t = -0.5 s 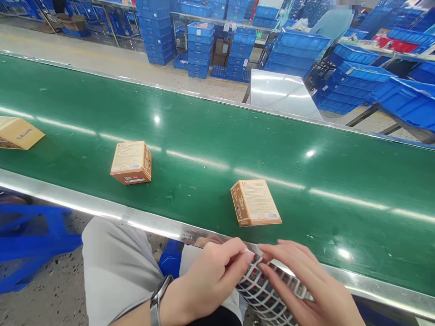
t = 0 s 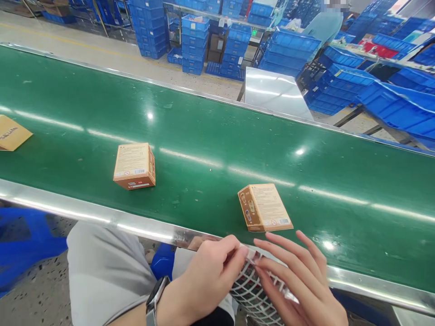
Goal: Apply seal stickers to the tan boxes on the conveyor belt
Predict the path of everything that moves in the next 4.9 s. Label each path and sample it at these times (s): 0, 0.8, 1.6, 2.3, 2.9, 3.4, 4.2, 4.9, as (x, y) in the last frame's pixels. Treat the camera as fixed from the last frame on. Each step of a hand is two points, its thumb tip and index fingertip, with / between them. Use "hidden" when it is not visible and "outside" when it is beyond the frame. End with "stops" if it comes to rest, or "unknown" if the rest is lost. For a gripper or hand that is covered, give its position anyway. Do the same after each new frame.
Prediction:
sheet of seal stickers: (258, 292) (266, 300) (308, 300) (251, 258) (228, 267) (238, 271) (238, 258) (167, 245)
left hand: (240, 247)/(231, 271) (295, 261)/(282, 259) (306, 260)/(302, 277) (235, 220)/(226, 240) (234, 224)/(228, 237) (248, 231)/(241, 244) (231, 227)/(228, 242) (158, 216)/(165, 221)
right hand: (268, 267)/(257, 270) (311, 203)/(301, 204) (359, 207)/(361, 213) (267, 224)/(262, 230) (241, 175)/(241, 178) (253, 177)/(260, 179) (247, 230)/(239, 228) (190, 163)/(194, 154)

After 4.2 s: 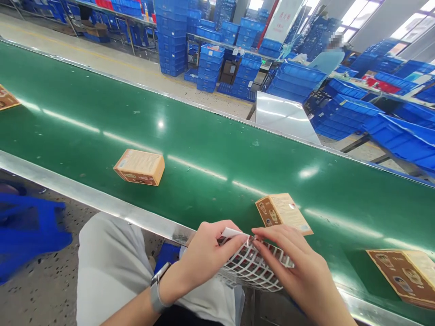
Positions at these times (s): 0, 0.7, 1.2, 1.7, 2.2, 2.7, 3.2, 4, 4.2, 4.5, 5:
sheet of seal stickers: (251, 265) (183, 245) (171, 231) (180, 237) (194, 249) (216, 248) (219, 257) outside outside outside outside
tan box: (139, 167) (139, 167) (183, 173) (172, 176) (189, 180) (206, 186) (218, 191) outside stops
left hand: (245, 235)/(241, 250) (176, 216)/(181, 222) (163, 201)/(164, 209) (172, 211)/(177, 216) (197, 230)/(200, 232) (214, 238)/(214, 240) (223, 243)/(225, 248) outside outside outside outside
right hand: (261, 239)/(253, 236) (208, 171)/(210, 164) (204, 170)/(216, 144) (195, 152)/(198, 146) (201, 169)/(206, 175) (212, 174)/(215, 179) (227, 174)/(239, 173) outside outside unknown

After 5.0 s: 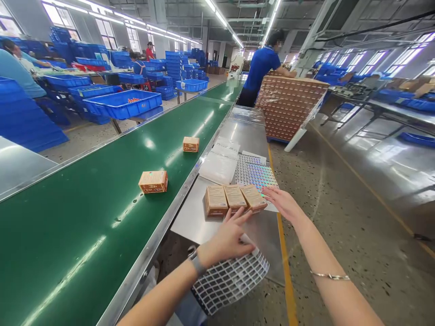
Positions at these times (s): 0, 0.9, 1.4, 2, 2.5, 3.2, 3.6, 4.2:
sheet of seal stickers: (230, 279) (236, 262) (239, 261) (179, 302) outside outside outside outside
tan box: (235, 197) (235, 197) (235, 197) (235, 197) (235, 197) (235, 197) (235, 197) (243, 217)
tan box: (253, 198) (251, 194) (255, 200) (180, 192) (93, 255) stops
left hand: (250, 251)/(250, 251) (257, 231)/(260, 222) (252, 240)/(253, 241) (159, 308)/(169, 300) outside outside outside outside
right hand: (260, 183)/(261, 189) (253, 189)/(254, 190) (248, 199)/(254, 188) (182, 203)/(187, 180) outside outside outside (228, 219)/(248, 199)

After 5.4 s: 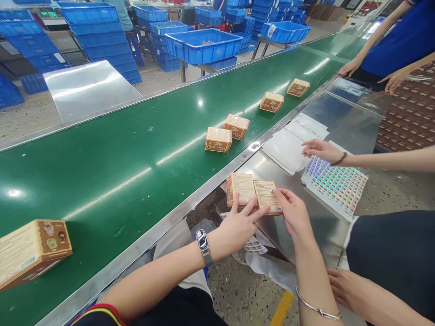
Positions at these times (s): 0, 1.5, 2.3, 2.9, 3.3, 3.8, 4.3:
sheet of seal stickers: (250, 243) (173, 282) (115, 312) outside outside (115, 316) outside
tan box: (241, 189) (238, 213) stops
tan box: (267, 197) hidden (131, 213) stops
left hand: (245, 231)/(250, 233) (168, 265)/(169, 264) (121, 287)/(118, 302) (96, 297)/(90, 317) (87, 296)/(84, 316) (127, 257)/(130, 263) (127, 257)/(129, 266)

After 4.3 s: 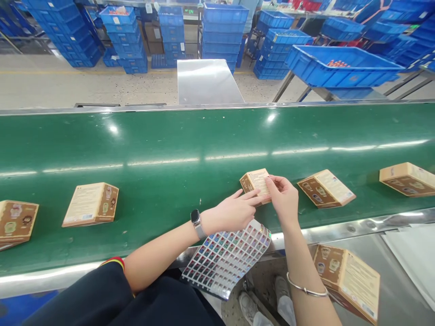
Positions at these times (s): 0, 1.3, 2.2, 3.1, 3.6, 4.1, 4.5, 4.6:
sheet of seal stickers: (228, 258) (242, 286) (221, 304) (148, 304) (78, 288) (71, 275) (102, 264) (113, 265)
tan box: (347, 281) (347, 281) (284, 283) (276, 265) (166, 190) stops
left hand: (251, 217)/(244, 224) (248, 265)/(234, 267) (243, 302)/(238, 299) (142, 287)/(148, 292) (97, 259)/(96, 265) (98, 247)/(94, 254) (122, 234)/(115, 246) (138, 239)/(133, 245)
right hand: (267, 178)/(268, 181) (266, 288)/(258, 283) (304, 291)/(307, 294) (259, 251)/(313, 241) (140, 227)/(153, 215) (94, 253)/(87, 236) (141, 230)/(138, 231) (180, 203)/(186, 207)

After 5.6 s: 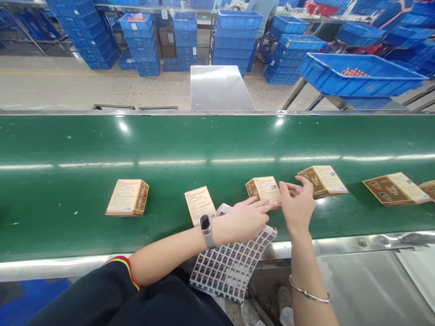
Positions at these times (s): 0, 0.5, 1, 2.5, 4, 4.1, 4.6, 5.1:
sheet of seal stickers: (231, 261) (223, 258) (207, 271) (198, 257) (206, 252) (208, 255) (189, 250) (164, 259)
left hand: (262, 226)/(259, 229) (252, 234)/(241, 237) (232, 252)/(223, 253) (214, 236)/(210, 239) (231, 231)/(225, 233) (234, 229)/(230, 231) (206, 221)/(203, 226) (169, 235)/(163, 243)
right hand: (280, 182)/(290, 178) (266, 237)/(264, 234) (245, 197)/(242, 199) (224, 236)/(223, 228) (247, 186)/(250, 190) (250, 186)/(257, 188) (211, 222)/(215, 213) (171, 230)/(167, 230)

